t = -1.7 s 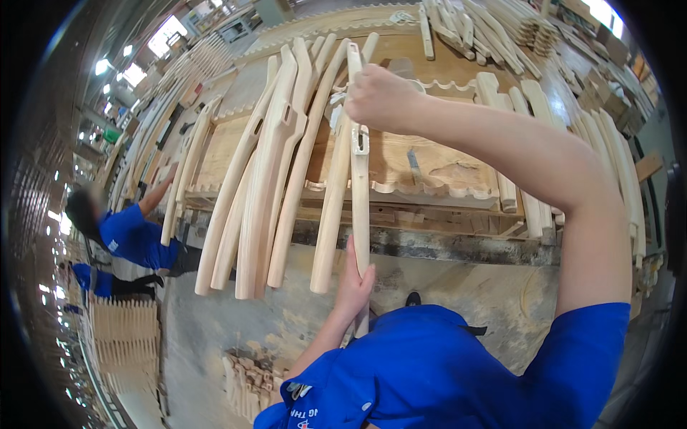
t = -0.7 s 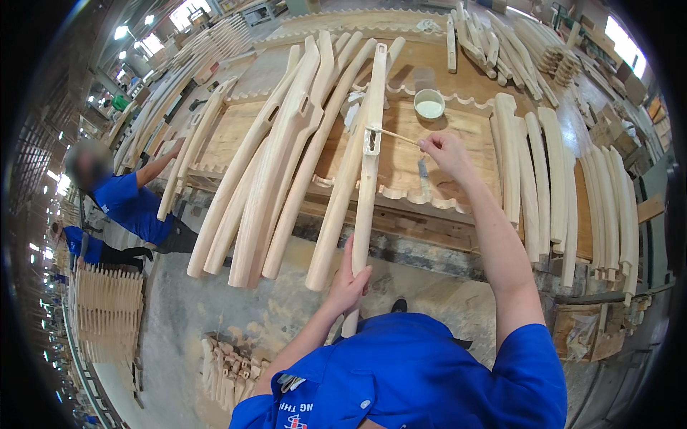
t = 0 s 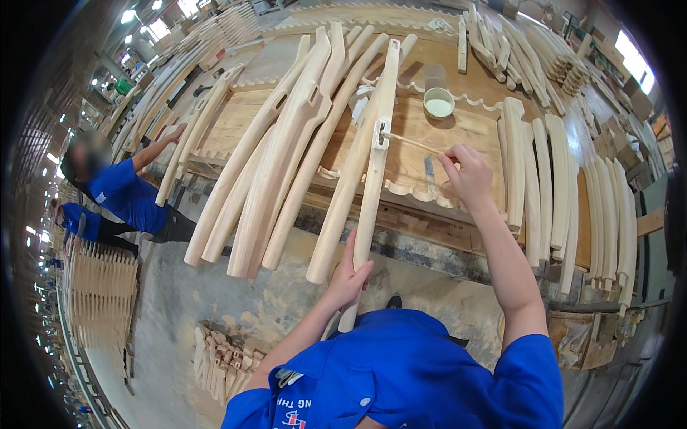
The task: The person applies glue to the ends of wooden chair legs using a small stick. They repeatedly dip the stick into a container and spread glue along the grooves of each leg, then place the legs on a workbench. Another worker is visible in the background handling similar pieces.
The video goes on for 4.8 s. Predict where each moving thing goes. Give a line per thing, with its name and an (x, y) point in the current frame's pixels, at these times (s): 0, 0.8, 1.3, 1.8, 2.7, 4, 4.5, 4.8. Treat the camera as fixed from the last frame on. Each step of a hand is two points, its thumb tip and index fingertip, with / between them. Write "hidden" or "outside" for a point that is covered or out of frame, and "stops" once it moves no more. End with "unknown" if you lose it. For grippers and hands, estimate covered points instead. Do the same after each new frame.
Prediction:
thin wooden glue stick: (414, 144) (407, 147) (414, 152) (487, 159) (491, 198) (562, 421) outside outside
long curved chair leg with slots: (375, 174) (374, 175) (375, 175) (344, 114) (203, 128) (213, 128) stops
left hand: (371, 264)/(353, 229) (372, 264)/(354, 229) (374, 275)/(357, 245) (353, 253)/(341, 203) (204, 163)/(203, 152) unknown
right hand: (442, 154)/(451, 158) (432, 155)/(442, 155) (440, 162)/(450, 164) (482, 145)/(482, 146) (488, 208)/(486, 202) (528, 382)/(527, 371) outside/(526, 428) outside

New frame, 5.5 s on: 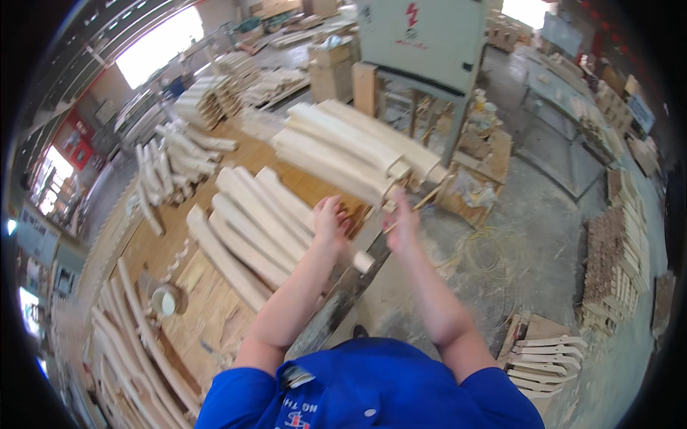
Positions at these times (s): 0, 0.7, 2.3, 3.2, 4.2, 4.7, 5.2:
thin wooden glue stick: (416, 207) (454, 232) (177, 304) (177, 291) (162, 343) (163, 389) (185, 401)
bunch of three short wooden rails with tenons: (331, 172) (352, 208) (122, 405) outside stops
left hand: (335, 197)/(328, 197) (339, 189)/(355, 188) (125, 409)/(113, 393) outside outside outside outside
right hand: (394, 192)/(400, 201) (411, 246)/(426, 245) (185, 289)/(189, 287) (190, 288)/(190, 283) (173, 326)/(181, 327) (168, 372)/(169, 364) (182, 377)/(184, 369)

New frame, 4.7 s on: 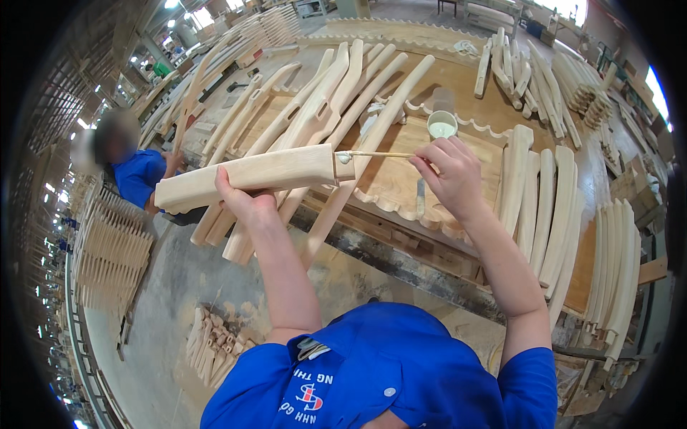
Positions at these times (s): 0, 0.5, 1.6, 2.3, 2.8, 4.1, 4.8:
thin wooden glue stick: (382, 154) (380, 185) (383, 173) (378, 179) (381, 208) (375, 226) (373, 238)
bunch of three short wooden rails with tenons: (253, 176) (251, 178) (249, 176) (248, 184) (229, 204) (230, 205) (232, 208)
left hand: (220, 165)/(227, 176) (212, 172)/(224, 167) (195, 175)/(212, 162) (196, 191)/(206, 160) (189, 195)/(197, 171) (172, 179)/(179, 158) (187, 206)/(200, 171)
right hand: (415, 160)/(424, 160) (415, 180)/(424, 180) (417, 165)/(428, 168) (410, 175)/(419, 174) (420, 205)/(426, 217) (411, 232)/(418, 233) (404, 244)/(410, 246)

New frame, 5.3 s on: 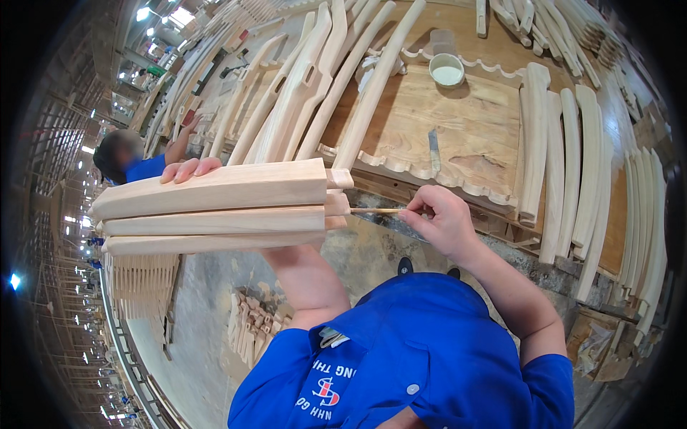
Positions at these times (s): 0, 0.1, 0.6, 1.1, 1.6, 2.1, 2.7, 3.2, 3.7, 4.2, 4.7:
thin wooden glue stick: (376, 210) (373, 213) (383, 210) (468, 79) (468, 70) (460, 79) (473, 64) (397, 95) (395, 115) (384, 114) (392, 122)
bunch of three short wooden rails with tenons: (221, 206) (223, 205) (218, 196) (194, 196) (124, 134) (205, 154) (229, 158) (230, 161) (230, 174) (228, 175) (224, 178)
left hand: (157, 206)/(158, 168) (158, 208)/(159, 168) (176, 234)/(172, 173) (151, 230)/(156, 199) (166, 183)/(94, 193) (200, 183)/(184, 167) (228, 174)/(240, 155) (228, 177)/(235, 169) (223, 192)/(232, 182) (221, 202)/(224, 187) (217, 211)/(215, 188)
right hand: (406, 217)/(416, 212) (406, 219)/(417, 213) (422, 211)/(433, 208) (491, 84)/(492, 84) (489, 77)/(488, 74) (477, 95)/(479, 100) (495, 75)/(498, 74) (448, 88)/(455, 93) (443, 105)/(458, 104) (429, 105)/(448, 105) (436, 113)/(449, 113)

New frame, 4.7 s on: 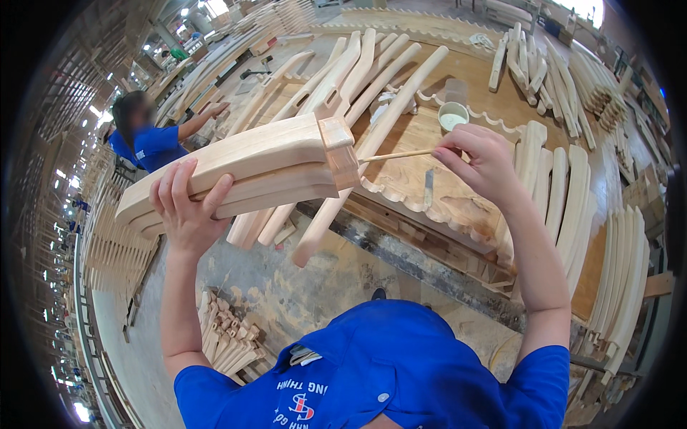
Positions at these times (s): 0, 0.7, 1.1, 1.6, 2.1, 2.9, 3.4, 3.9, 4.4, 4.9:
thin wooden glue stick: (399, 154) (447, 142) (469, 121) (476, 120) (469, 126) (382, 151) (370, 160) (384, 197) (385, 195) (421, 222)
bunch of three short wooden rails with tenons: (240, 171) (226, 180) (142, 242) (167, 263) (198, 216) (305, 260) (310, 269) (314, 279) (307, 283) (312, 290)
left hand: (224, 199)/(232, 176) (214, 210)/(211, 170) (119, 252)/(116, 241) (127, 267)/(140, 245) (164, 224)/(189, 209) (280, 275)/(308, 259) (281, 296)/(307, 267) (278, 307)/(307, 280) (269, 312)/(300, 284) (276, 320)/(307, 294)
right hand: (438, 153)/(449, 155) (462, 138)/(466, 141) (487, 118)/(486, 117) (495, 132)/(496, 129) (486, 140)/(486, 143) (420, 129)/(432, 131) (398, 143)/(416, 133) (411, 176)/(427, 162) (405, 181)/(421, 172) (440, 203)/(454, 192)

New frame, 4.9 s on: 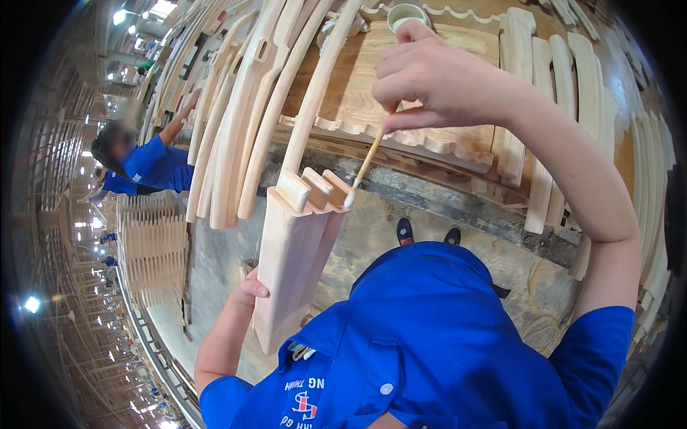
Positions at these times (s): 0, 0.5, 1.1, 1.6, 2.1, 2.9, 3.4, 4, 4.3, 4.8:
thin wooden glue stick: (368, 159) (369, 172) (316, 222) (292, 155) (391, 63) (413, 226) (369, 306) (423, 384) (410, 397) (445, 415)
bunch of three short wooden rails with tenons: (297, 252) (310, 263) (273, 277) (233, 251) (144, 218) (191, 113) (206, 104) hidden hidden hidden
left hand: (264, 294)/(297, 256) (275, 308)/(305, 268) (251, 311)/(281, 275) (220, 293)/(235, 250) (140, 218)/(134, 206) (186, 100)/(196, 97) (208, 85)/(212, 83) (241, 89)/(248, 66) (444, 174)/(480, 156) (656, 248)/(646, 230)
right hand: (387, 129)/(405, 110) (390, 147)/(399, 132) (340, 202)/(353, 190) (311, 187)/(320, 193) (397, 60)/(390, 58) (385, 267)/(402, 256) (337, 326)/(349, 323) (400, 382)/(398, 378) (395, 394)/(391, 392) (423, 412)/(420, 408)

